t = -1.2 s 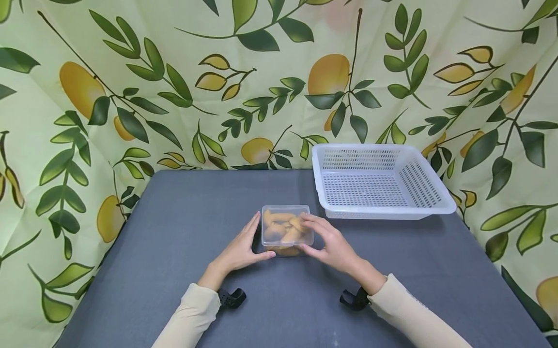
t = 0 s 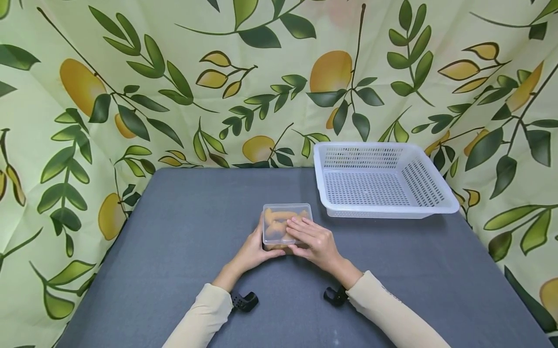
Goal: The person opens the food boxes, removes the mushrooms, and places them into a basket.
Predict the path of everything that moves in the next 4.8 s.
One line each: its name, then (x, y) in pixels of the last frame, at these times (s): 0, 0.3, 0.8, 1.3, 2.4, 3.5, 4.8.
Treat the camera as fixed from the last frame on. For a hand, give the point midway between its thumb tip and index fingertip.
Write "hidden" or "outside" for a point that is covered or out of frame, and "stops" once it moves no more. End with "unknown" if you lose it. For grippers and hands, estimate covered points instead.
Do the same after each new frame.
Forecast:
right hand: (289, 237) (289, 238) (290, 239) (291, 241) (295, 228) (303, 208) (314, 196)

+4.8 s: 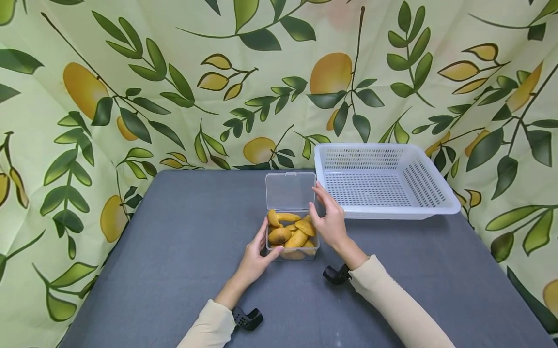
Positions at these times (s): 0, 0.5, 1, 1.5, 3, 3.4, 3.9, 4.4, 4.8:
yellow mushroom with thick stem: (300, 235) (300, 235) (300, 235) (300, 235) (299, 235) (301, 233) (305, 225) (321, 208) (342, 195)
right hand: (315, 197) (307, 197) (310, 200) (315, 219) (309, 231) (309, 226) (316, 219) (336, 201) (357, 188)

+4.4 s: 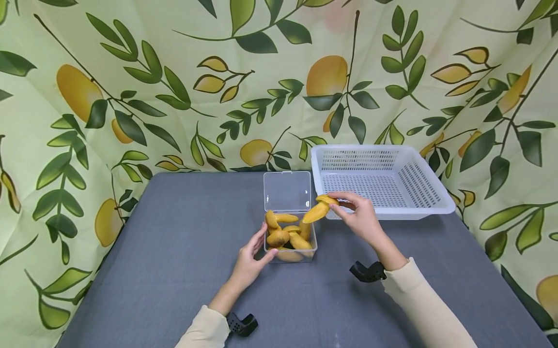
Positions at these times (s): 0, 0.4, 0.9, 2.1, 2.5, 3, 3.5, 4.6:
yellow mushroom with thick stem: (319, 209) (339, 196) (347, 192) (360, 202) stops
right hand: (333, 202) (354, 189) (363, 185) (347, 200) (330, 210) (296, 224) (287, 219) (284, 221)

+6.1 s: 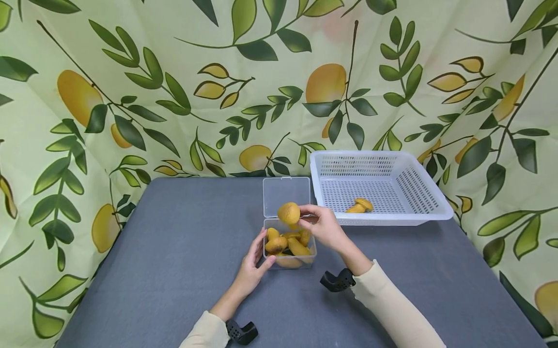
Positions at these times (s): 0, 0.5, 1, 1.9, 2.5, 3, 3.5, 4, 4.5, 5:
yellow mushroom with long stem: (290, 216) (304, 206) (322, 193) (338, 188) (331, 197) stops
right hand: (298, 217) (312, 208) (331, 196) (347, 188) (348, 190) (341, 195) (327, 209) (309, 222) (291, 234) (286, 240)

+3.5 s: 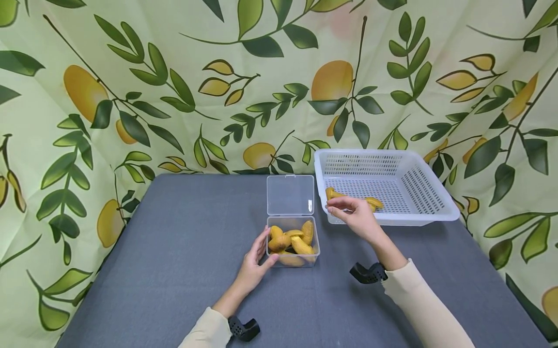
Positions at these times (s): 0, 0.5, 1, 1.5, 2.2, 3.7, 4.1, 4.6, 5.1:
yellow mushroom with brownish base: (279, 241) (279, 241) (279, 241) (279, 241) (280, 240) (292, 225) (300, 217) (317, 204) (333, 197)
right hand: (331, 208) (313, 221) (295, 233) (289, 238) (287, 244) (304, 230) (311, 221) (330, 208) (345, 200)

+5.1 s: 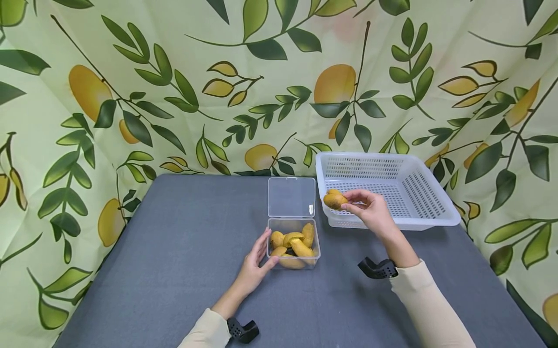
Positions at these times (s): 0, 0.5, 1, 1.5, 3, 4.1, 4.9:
yellow mushroom with brownish base: (335, 199) (346, 198) (345, 211) stops
right hand: (347, 203) (358, 201) (360, 199) (355, 204) (313, 226) (293, 233) (293, 238)

